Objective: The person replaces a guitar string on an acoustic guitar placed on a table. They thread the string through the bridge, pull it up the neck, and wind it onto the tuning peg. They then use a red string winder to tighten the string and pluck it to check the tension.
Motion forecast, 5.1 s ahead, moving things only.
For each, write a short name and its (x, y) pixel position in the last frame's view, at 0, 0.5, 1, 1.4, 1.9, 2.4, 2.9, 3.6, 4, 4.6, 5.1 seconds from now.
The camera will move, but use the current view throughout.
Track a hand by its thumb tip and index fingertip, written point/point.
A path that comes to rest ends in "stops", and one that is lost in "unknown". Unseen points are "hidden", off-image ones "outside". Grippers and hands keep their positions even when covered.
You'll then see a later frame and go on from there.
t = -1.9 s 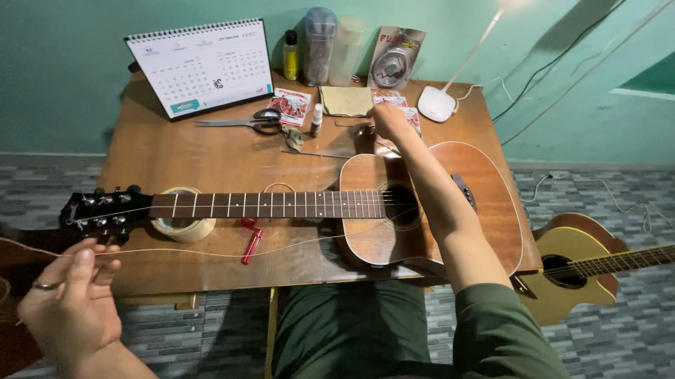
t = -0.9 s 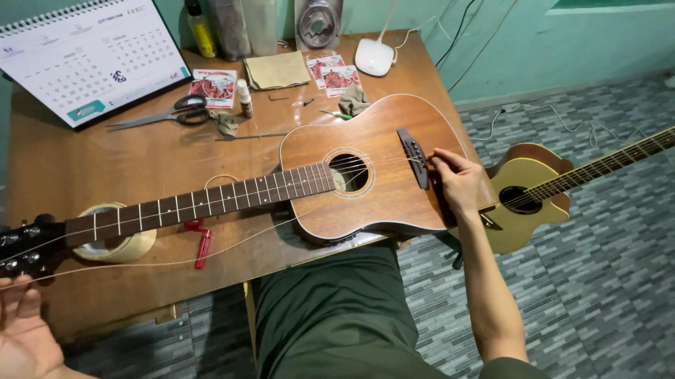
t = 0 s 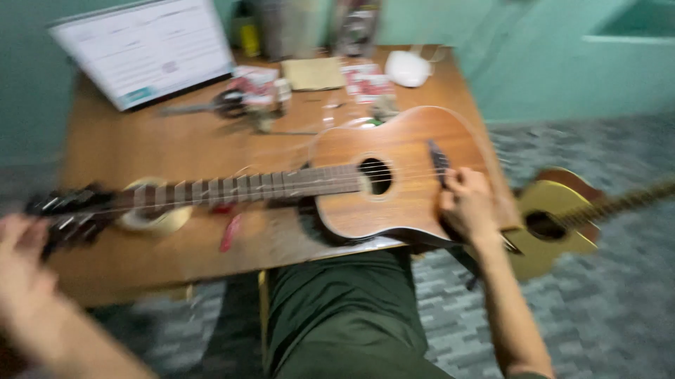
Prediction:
long bronze guitar string: (243, 192) (260, 191) (261, 196) (257, 197) (268, 193) (307, 230) (311, 232) (312, 231) (302, 224) (309, 216) (312, 210)
left hand: (51, 213)/(48, 216) (11, 226)/(10, 227) (61, 221)/(57, 220) (59, 230)/(57, 224) (74, 221)/(68, 215) (61, 229)/(54, 220) (65, 227)/(61, 220) (63, 227)/(57, 220) (61, 226)/(54, 217) (64, 217)/(67, 219) (64, 216)/(68, 216)
right hand: (451, 192)/(451, 176) (366, 185)/(362, 158) (87, 224)/(70, 220) (96, 228)/(82, 224) (76, 216)/(76, 210) (75, 214)/(82, 210) (74, 217)/(80, 215) (77, 219)/(88, 218) (76, 215)/(83, 212) (84, 209)/(81, 205) (81, 213)/(75, 211)

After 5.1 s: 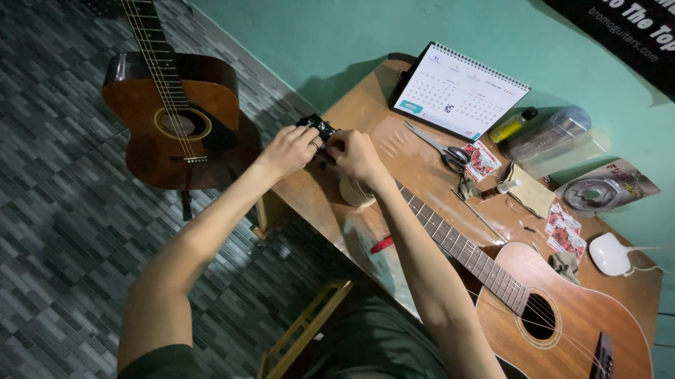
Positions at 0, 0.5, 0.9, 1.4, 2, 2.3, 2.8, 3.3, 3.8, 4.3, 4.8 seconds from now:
long bronze guitar string: (471, 293) (470, 260) (450, 248) (448, 246) (450, 246) (449, 244) (446, 240) (452, 244) (450, 244) (459, 253) (460, 252)
left hand: (316, 142)/(316, 143) (312, 144)/(311, 140) (312, 144)/(309, 143) (316, 143)/(310, 143) (314, 142)/(311, 140) (312, 141)/(310, 139) (304, 132)/(301, 130) (302, 133)/(296, 133) stops
right hand: (330, 150)/(326, 145) (364, 160)/(360, 153) (368, 177)/(360, 169) (364, 169)/(358, 162) (341, 150)/(341, 145) (331, 154)/(331, 149) (324, 150)/(325, 148) (353, 157)/(348, 151) (378, 182)/(370, 174) (371, 204)/(372, 175) (384, 204)/(372, 173)

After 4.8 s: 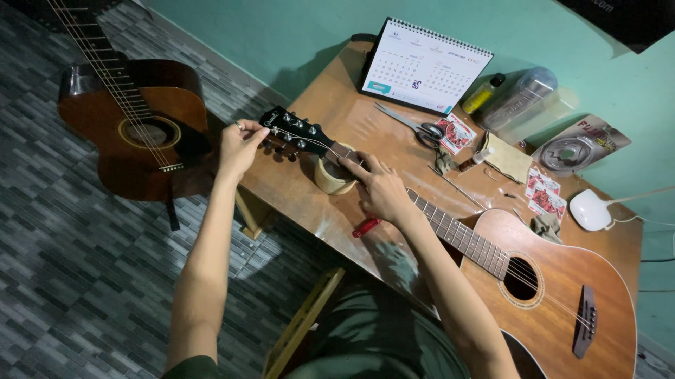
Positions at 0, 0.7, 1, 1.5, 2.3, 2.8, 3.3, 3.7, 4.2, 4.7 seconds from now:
red string winder: (366, 226) (366, 226) (366, 226) (366, 226) (366, 226) (373, 219) (264, 173) (271, 161) (278, 153) (276, 162)
left hand: (268, 129)/(264, 128) (268, 130)/(264, 128) (268, 130)/(264, 128) (268, 129)/(264, 127) (282, 157)/(283, 154) (383, 236)/(375, 220) (269, 171)/(265, 171) (278, 165)/(273, 159) (273, 161)/(271, 155) (283, 163)/(279, 160)
right hand: (359, 189)/(343, 160) (343, 170)/(341, 159) (334, 154)/(336, 149) (340, 158)/(337, 155) (344, 174)/(335, 160) stops

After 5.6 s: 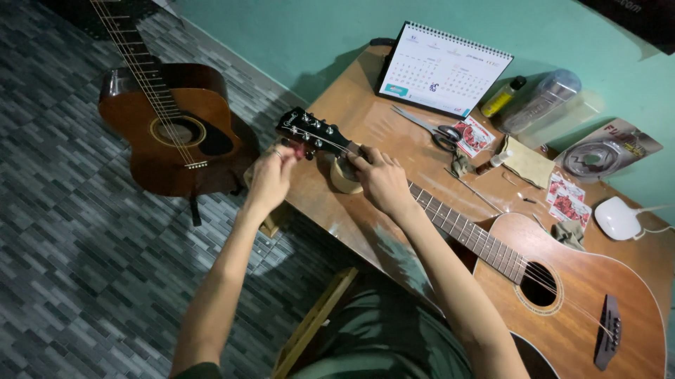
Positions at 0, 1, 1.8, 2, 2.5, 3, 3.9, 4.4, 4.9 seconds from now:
left hand: (295, 162)/(294, 158) (289, 155)/(288, 150) (304, 167)/(301, 163) (282, 152)/(280, 148) (284, 160)/(284, 158) (293, 167)/(292, 165) (289, 165)/(288, 163) (286, 172)/(286, 168) (285, 160)/(285, 159)
right hand: (360, 174)/(351, 159) (360, 175)/(350, 159) (360, 174)/(349, 157) (361, 175)/(349, 157) (361, 174)/(349, 157) (361, 174)/(350, 158) (361, 175)/(351, 157) (423, 234)/(429, 213) (554, 333)/(571, 317)

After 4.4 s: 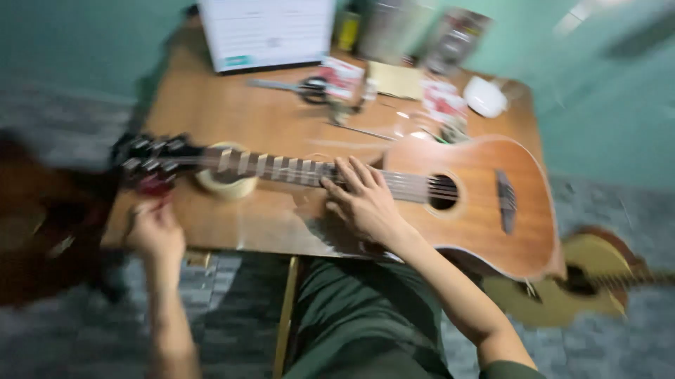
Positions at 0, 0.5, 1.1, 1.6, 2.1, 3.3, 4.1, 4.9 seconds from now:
red string winder: (155, 189) (164, 189) (161, 189) (152, 192) (263, 230) (329, 216) stops
coiled bronze guitar string: hidden (323, 170) (323, 170) (323, 170) (323, 170) hidden (364, 255) (359, 271)
left hand: (165, 208)/(162, 205) (153, 199)/(152, 197) (170, 202)/(174, 198) (155, 208)/(158, 205) (268, 242)/(267, 234) (299, 232)/(298, 228) (371, 260)/(374, 258) (375, 276)/(378, 278)
right hand: (330, 205)/(325, 182) (474, 230)/(482, 209) (433, 231)/(454, 201) (402, 229)/(417, 198) (314, 249)/(301, 227) (328, 243)/(331, 226) (400, 260)/(400, 251) (393, 256)/(386, 246)

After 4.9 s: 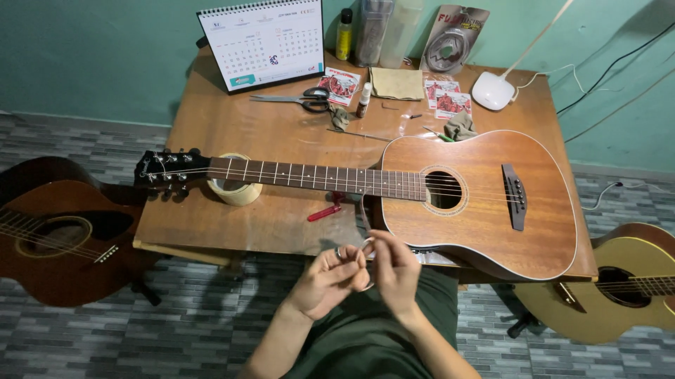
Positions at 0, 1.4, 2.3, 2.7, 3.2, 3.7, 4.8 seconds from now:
coiled bronze guitar string: (361, 265) (365, 267) (378, 259) (369, 259) (368, 252) (357, 262) (357, 259)
left hand: (357, 264)/(361, 265) (358, 260)/(366, 262) (355, 283)/(364, 273) (364, 260)/(353, 271) (348, 274)/(339, 265) (343, 246)/(350, 240) (346, 248)/(349, 248)
right hand: (381, 245)/(374, 236) (389, 252)/(390, 234) (394, 232)/(386, 229) (389, 251)/(385, 242) (388, 244)/(381, 237) (378, 268)/(384, 264) (419, 299)/(419, 308)

